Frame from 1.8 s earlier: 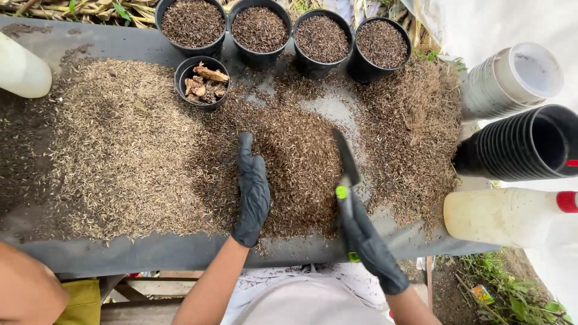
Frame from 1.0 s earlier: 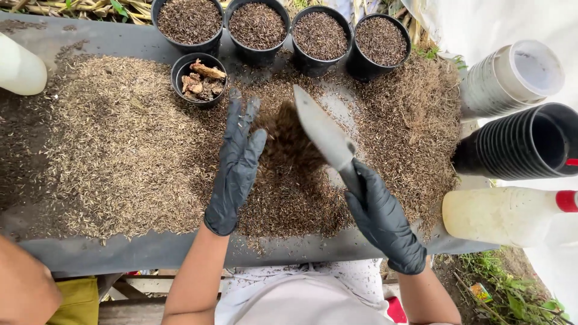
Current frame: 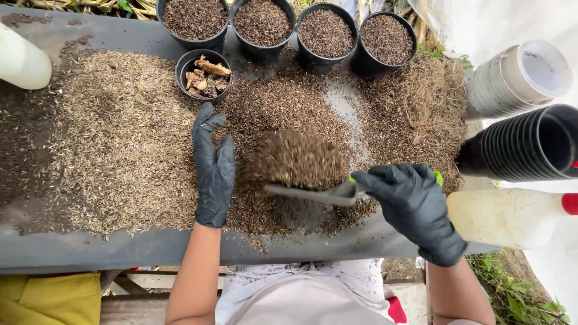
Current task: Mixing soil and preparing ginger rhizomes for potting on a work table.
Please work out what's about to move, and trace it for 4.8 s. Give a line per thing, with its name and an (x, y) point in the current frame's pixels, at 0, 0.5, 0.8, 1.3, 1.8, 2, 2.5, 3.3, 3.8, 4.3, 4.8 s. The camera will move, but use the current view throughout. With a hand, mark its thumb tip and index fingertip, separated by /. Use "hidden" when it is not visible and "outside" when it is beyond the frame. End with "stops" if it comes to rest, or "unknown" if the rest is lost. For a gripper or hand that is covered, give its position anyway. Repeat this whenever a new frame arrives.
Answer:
gray garden trowel with green-tipped handle: (340, 192) (301, 185) (369, 230) (367, 163) (363, 175) (376, 140) (343, 133) (338, 166) (349, 124) (361, 141) (341, 179)
pile of dark soil and rice husk mix: (284, 158) (279, 146) (285, 143) (284, 144) (291, 146) (292, 149) (298, 146) (292, 156) (290, 161) (292, 159) (297, 164)
left hand: (231, 136)/(225, 118) (225, 136)/(230, 119) (241, 186)/(239, 168) (275, 190)/(272, 157) (271, 123)/(269, 102) (283, 86)/(286, 76) (299, 73)/(314, 79) (260, 110)/(259, 101) (277, 89)/(271, 76) (243, 89)/(273, 94) (258, 139)/(260, 119)
right hand: (372, 190)/(351, 182) (333, 188)/(317, 174) (390, 218)/(372, 208) (384, 178)/(378, 159) (366, 195)/(358, 190) (377, 167)/(377, 153) (352, 164)/(346, 146) (342, 192)/(336, 177) (357, 150)/(357, 135) (385, 164)/(367, 156) (349, 207)/(338, 189)

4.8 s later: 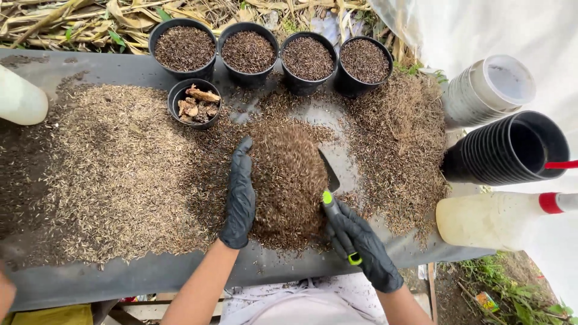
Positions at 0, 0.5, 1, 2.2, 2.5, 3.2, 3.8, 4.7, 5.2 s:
gray garden trowel with green-tipped handle: (329, 192) (343, 175) (367, 203) (361, 174) (324, 158) (343, 143) (329, 173) (327, 183) (332, 176)
pile of dark soil and rice husk mix: (285, 181) (288, 181) (288, 180) (284, 169) (283, 176) (284, 177) (285, 178) (281, 184) (280, 183)
left hand: (246, 159)/(248, 140) (256, 163)/(248, 128) (282, 184)/(270, 152) (246, 167)/(244, 148) (255, 178)/(246, 150) (251, 178)/(237, 149) (255, 179)/(234, 151) (259, 179)/(247, 152) (250, 177)/(230, 147)
right hand: (338, 219)/(326, 203) (354, 217)/(363, 176) (385, 225)/(378, 218) (356, 202)/(359, 195) (333, 184)/(329, 174) (350, 166)/(344, 166) (332, 192)/(329, 198) (324, 214)/(332, 203) (327, 209)/(332, 198)

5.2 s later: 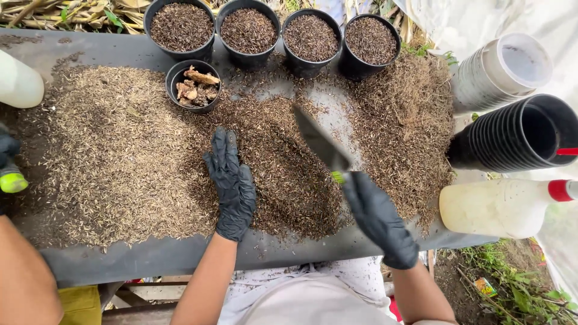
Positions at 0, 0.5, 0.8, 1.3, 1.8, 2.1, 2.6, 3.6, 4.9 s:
gray garden trowel with green-tipped handle: (335, 162) (329, 173) (343, 122) (373, 173) (320, 178) (328, 170) (342, 139) (324, 181) (370, 159)
pile of dark soil and rice husk mix: (282, 170) (284, 168) (284, 167) (281, 170) (278, 164) (287, 159) (285, 162) (286, 167) (277, 151)
left hand: (252, 164)/(232, 133) (241, 162)/(232, 134) (244, 163)/(230, 136) (256, 167)/(233, 137) (284, 168)/(254, 135) (282, 149)/(262, 111) (260, 92)/(256, 75) (260, 151)/(255, 128) (284, 185)/(319, 174)
right hand: (330, 197)/(336, 186) (350, 177)/(331, 162) (341, 155)/(343, 137) (370, 196)/(374, 170) (322, 194)/(315, 184) (327, 192)/(326, 167) (341, 165)/(343, 150) (323, 211)/(328, 182) (365, 187)/(376, 172)

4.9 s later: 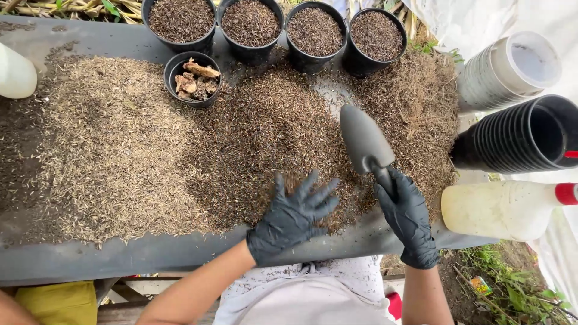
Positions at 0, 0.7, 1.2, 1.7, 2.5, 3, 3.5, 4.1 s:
gray garden trowel with green-tipped handle: (373, 158) (347, 168) (364, 137) (344, 147) (325, 180) (351, 150) (374, 162) (366, 137)
pile of dark soil and rice husk mix: (278, 149) (288, 162) (286, 160) (286, 152) (288, 156) (292, 161) (284, 158) (293, 164)
left hand: (285, 184)/(321, 173) (281, 84)/(279, 75) (281, 83)/(283, 74) (265, 90)/(281, 81) (302, 151)/(269, 112) (291, 154)/(271, 107) (304, 193)/(307, 162) (267, 124)/(260, 99)
right hand: (367, 187)/(379, 172) (354, 187)/(341, 188) (364, 160)/(362, 149) (360, 159)/(347, 166) (331, 192)/(322, 178) (349, 190)/(360, 161) (365, 193)/(376, 173) (363, 171)/(369, 143)

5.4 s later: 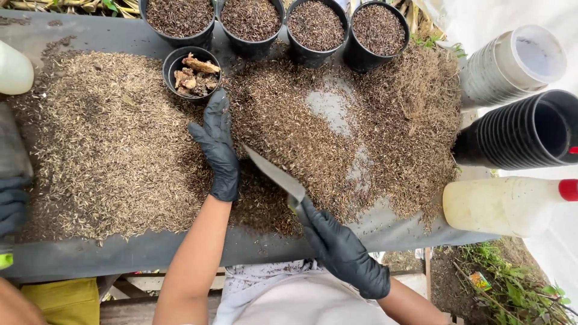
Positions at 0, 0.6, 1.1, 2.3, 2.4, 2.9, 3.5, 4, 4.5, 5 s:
gray garden trowel with green-tipped handle: (292, 190) (279, 161) (386, 143) (294, 169) (317, 156) (372, 142) (339, 128) (320, 102) (293, 88) (283, 92)
pile of dark soil and rice husk mix: (284, 158) (295, 153) (297, 155) (302, 151) (298, 155) (304, 153) (295, 155) (295, 155) (294, 160) (300, 165)
left hand: (191, 125)/(215, 96) (201, 108)/(224, 88) (245, 117)/(262, 103) (243, 111)/(244, 90) (248, 118)/(244, 91) (259, 122)/(262, 102) (258, 122)/(257, 99) (260, 122)/(252, 95) (266, 127)/(250, 93) (274, 134)/(254, 98)
right hand: (306, 231)/(297, 196) (304, 187)/(305, 153) (382, 184)/(392, 155) (308, 203)/(306, 176) (323, 189)/(323, 160) (361, 167)/(370, 142) (361, 144)/(367, 117) (327, 136)/(325, 114) (311, 114)/(304, 95) (305, 114)/(297, 100)

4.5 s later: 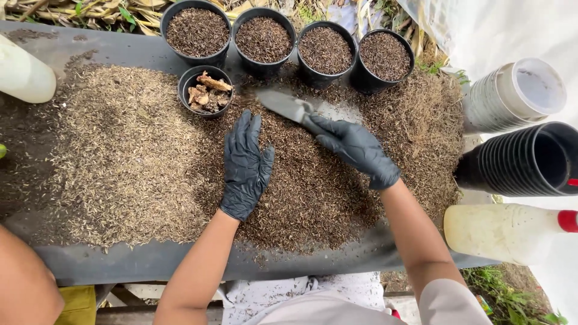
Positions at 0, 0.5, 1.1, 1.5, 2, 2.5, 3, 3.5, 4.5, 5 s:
gray garden trowel with green-tipped handle: (301, 113) (291, 117) (379, 186) (387, 205) (363, 212) (378, 221) (392, 211) (391, 192) (388, 165) (380, 184)
left hand: (273, 148)/(259, 115) (280, 154)/(263, 120) (275, 149)/(268, 121) (275, 147)/(269, 122) (270, 144)/(265, 121) (268, 143)/(262, 121) (270, 144)/(264, 120) (265, 142)/(257, 116) stops
right hand: (317, 138)/(310, 119) (311, 138)/(304, 125) (373, 221)/(383, 187) (360, 254)/(369, 218) (362, 261)/(374, 230) (381, 268)/(409, 243) (377, 258)/(388, 228) (374, 238)/(377, 209) (376, 204)/(382, 178) (385, 227)/(382, 203)

